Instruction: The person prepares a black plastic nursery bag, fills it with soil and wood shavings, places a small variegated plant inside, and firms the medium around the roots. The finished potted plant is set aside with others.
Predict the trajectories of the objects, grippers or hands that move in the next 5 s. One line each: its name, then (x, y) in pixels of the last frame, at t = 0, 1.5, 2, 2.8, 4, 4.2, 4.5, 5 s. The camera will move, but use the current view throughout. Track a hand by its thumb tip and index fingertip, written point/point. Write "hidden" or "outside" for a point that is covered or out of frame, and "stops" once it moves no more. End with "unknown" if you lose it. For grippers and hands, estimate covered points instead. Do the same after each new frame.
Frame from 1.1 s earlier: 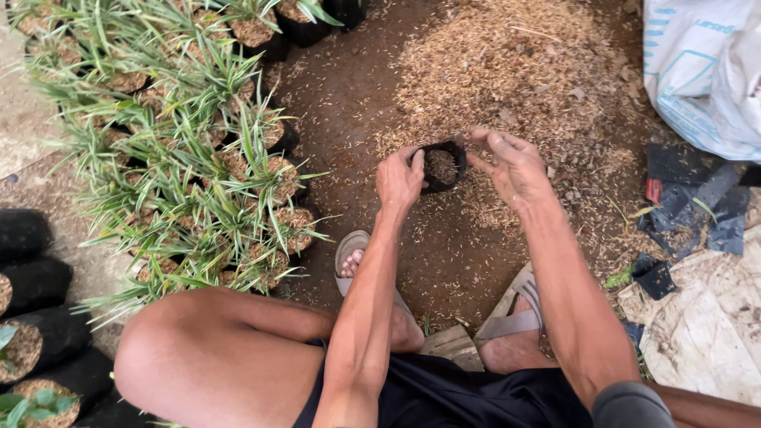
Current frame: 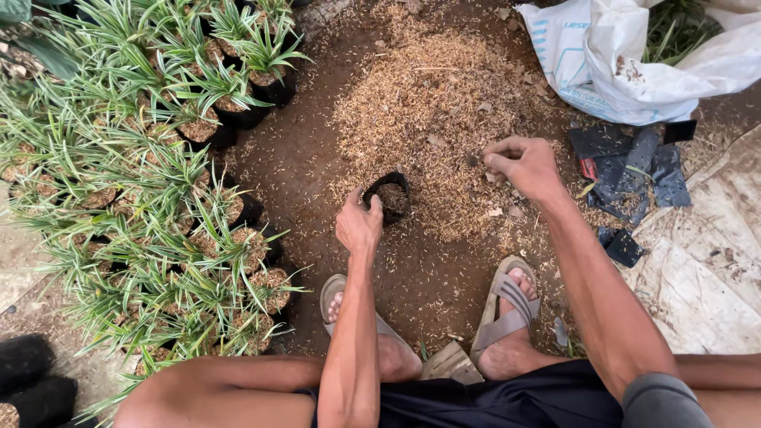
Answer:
right hand: (488, 159)/(485, 155) (499, 52)/(495, 41) (439, 161)/(444, 134) (457, 128)/(458, 121) (400, 169)/(403, 160) (413, 188)/(409, 183) (410, 178)/(413, 167) (445, 138)/(434, 147)

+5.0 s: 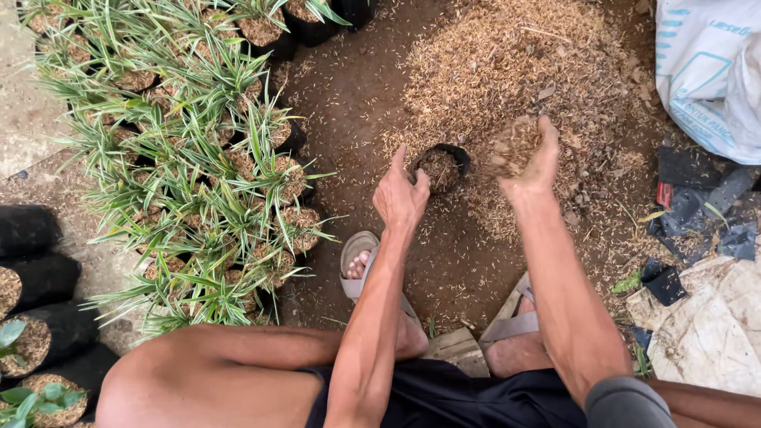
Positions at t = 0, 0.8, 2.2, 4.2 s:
left hand: (419, 173)/(399, 145) (420, 174)/(399, 144) (510, 185)/(508, 154) (632, 188)/(638, 163)
right hand: (535, 118)/(518, 125) (453, 164)/(459, 155) outside unknown

